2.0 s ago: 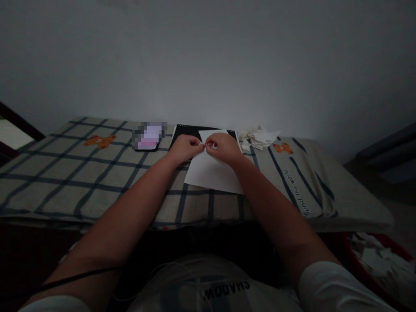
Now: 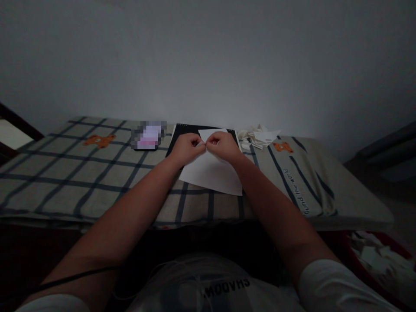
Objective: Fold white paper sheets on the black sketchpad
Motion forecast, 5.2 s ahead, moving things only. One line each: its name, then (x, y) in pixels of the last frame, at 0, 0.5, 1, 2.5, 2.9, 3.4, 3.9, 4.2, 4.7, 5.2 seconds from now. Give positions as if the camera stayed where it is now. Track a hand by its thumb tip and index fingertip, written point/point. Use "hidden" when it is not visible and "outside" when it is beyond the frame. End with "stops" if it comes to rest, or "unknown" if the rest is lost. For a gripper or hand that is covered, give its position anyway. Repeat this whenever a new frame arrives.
right hand: (208, 144)/(206, 146) (207, 144)/(205, 146) (207, 145)/(206, 147) (208, 144)/(206, 145) (208, 145)/(207, 147) (209, 143)/(206, 145) (212, 142)/(210, 143) (224, 141)/(222, 143) (236, 135)/(233, 132) (208, 144)/(207, 145)

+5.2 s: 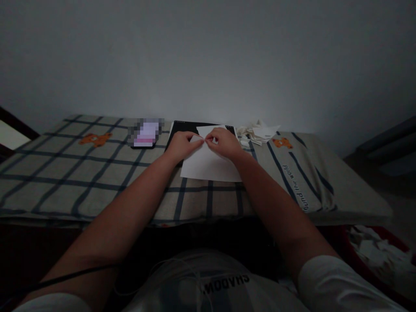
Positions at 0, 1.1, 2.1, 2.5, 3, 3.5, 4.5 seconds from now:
right hand: (206, 141)/(205, 142) (207, 143)/(206, 143) (207, 144)/(206, 145) (213, 142)/(212, 143) (215, 141)/(212, 141) (206, 141)/(205, 142) (206, 142)/(206, 144)

